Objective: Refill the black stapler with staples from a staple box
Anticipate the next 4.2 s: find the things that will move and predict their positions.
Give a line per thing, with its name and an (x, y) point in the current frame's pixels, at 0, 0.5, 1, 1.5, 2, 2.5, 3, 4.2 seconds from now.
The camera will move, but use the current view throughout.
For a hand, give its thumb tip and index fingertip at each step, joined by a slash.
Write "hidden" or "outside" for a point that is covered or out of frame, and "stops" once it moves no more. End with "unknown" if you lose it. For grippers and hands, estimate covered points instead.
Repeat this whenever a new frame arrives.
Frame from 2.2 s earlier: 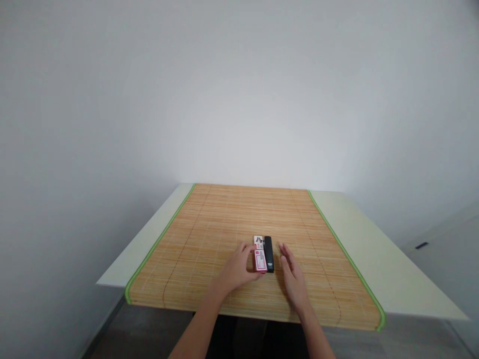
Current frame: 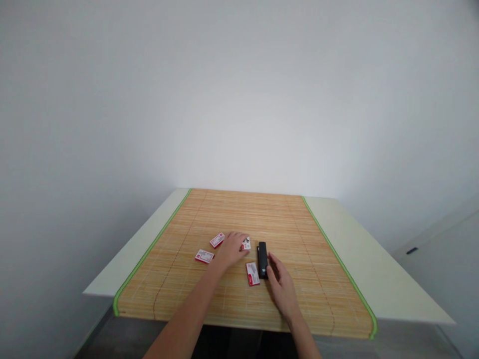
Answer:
black stapler: (262, 259) (263, 257) (261, 257) (247, 251) (246, 253) (250, 255) (261, 255) (262, 255)
small white printed box: (246, 243) (230, 236) stops
left hand: (247, 251)/(251, 237) (249, 267)/(254, 256) (253, 292)/(250, 273) (243, 271)/(235, 258) (238, 260)/(238, 252) (239, 261)/(239, 253) (240, 261)/(238, 253) (247, 288)/(252, 271)
right hand: (269, 268)/(270, 254) (261, 269)/(266, 254) (263, 265)/(261, 257) (255, 256)/(253, 246) (247, 260)/(246, 251) (253, 249)/(253, 242) (289, 255)/(283, 248) (261, 289)/(258, 280)

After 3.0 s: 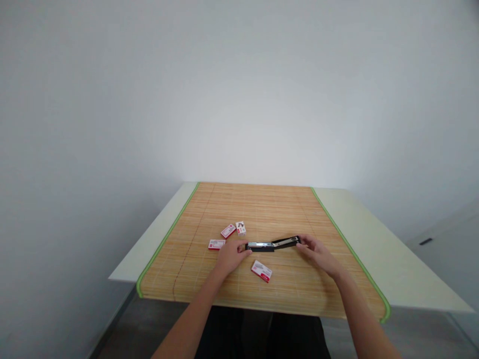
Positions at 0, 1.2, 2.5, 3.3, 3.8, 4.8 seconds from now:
left hand: (250, 251)/(248, 243) (259, 276)/(264, 260) (254, 275)/(254, 263) (245, 272)/(245, 262) (245, 254)/(245, 245) (247, 249)/(247, 242)
right hand: (299, 245)/(294, 238) (273, 277)/(270, 268) (270, 274)/(267, 263) (274, 272)/(271, 264) (267, 253)/(263, 247) (262, 240)/(256, 245)

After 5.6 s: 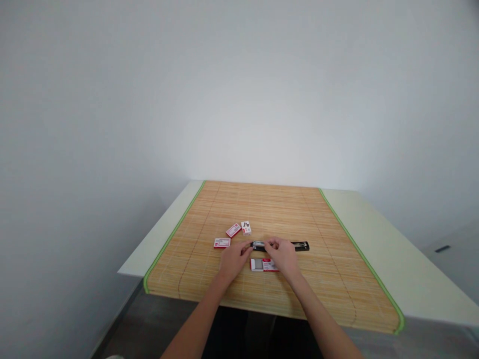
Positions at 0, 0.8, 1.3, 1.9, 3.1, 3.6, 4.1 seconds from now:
silver strip of staples: (260, 243) (259, 244) (258, 243) (259, 243) (260, 263) (260, 263) hidden
right hand: (266, 242)/(265, 246) (266, 240)/(266, 251) (265, 240)/(263, 250) (263, 239)/(261, 246) (260, 266)/(259, 265) (265, 268)/(257, 266) (264, 265)/(262, 267)

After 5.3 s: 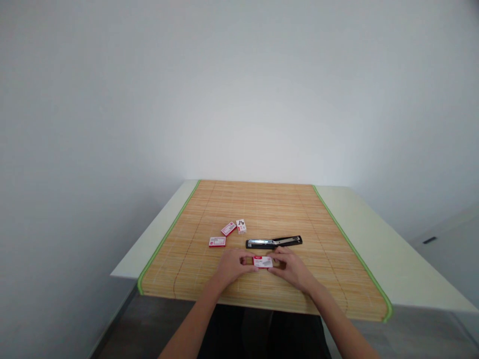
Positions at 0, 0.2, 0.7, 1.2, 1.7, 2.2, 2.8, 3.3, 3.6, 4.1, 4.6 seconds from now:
black stapler: (273, 242) (273, 242) (273, 242) (268, 242) (257, 242) (267, 242) (267, 243) (267, 243) (268, 243) (267, 243) (246, 243)
red and white sliding staple box: (263, 261) (262, 262) (261, 262) (261, 262) (261, 262) (261, 262) (261, 262) (261, 262) (255, 258) (202, 226) (202, 226)
red-edged staple box: (217, 241) (217, 241) (217, 241) (217, 241) (217, 241) (211, 241) (183, 238) stops
small white printed box: (241, 225) (241, 225) (241, 225) (241, 225) (241, 225) (241, 224) (208, 214) (198, 213) stops
left hand: (258, 268)/(255, 257) (259, 270)/(255, 257) (251, 252)/(248, 239) (251, 250)/(250, 243) (252, 250)/(248, 249) (245, 237)/(247, 226) (213, 222)/(214, 213) (234, 235)/(235, 228) (253, 263)/(259, 257) (208, 230)/(207, 227) (250, 250)/(251, 245)
right hand: (271, 269)/(266, 259) (270, 269)/(265, 259) (309, 245)/(308, 238) (281, 239)/(279, 228) (260, 248)/(254, 237) (274, 249)/(273, 240) (275, 249)/(273, 240) (274, 248)/(273, 240) (275, 248)/(273, 240) (275, 248)/(273, 240) (251, 264)/(249, 245)

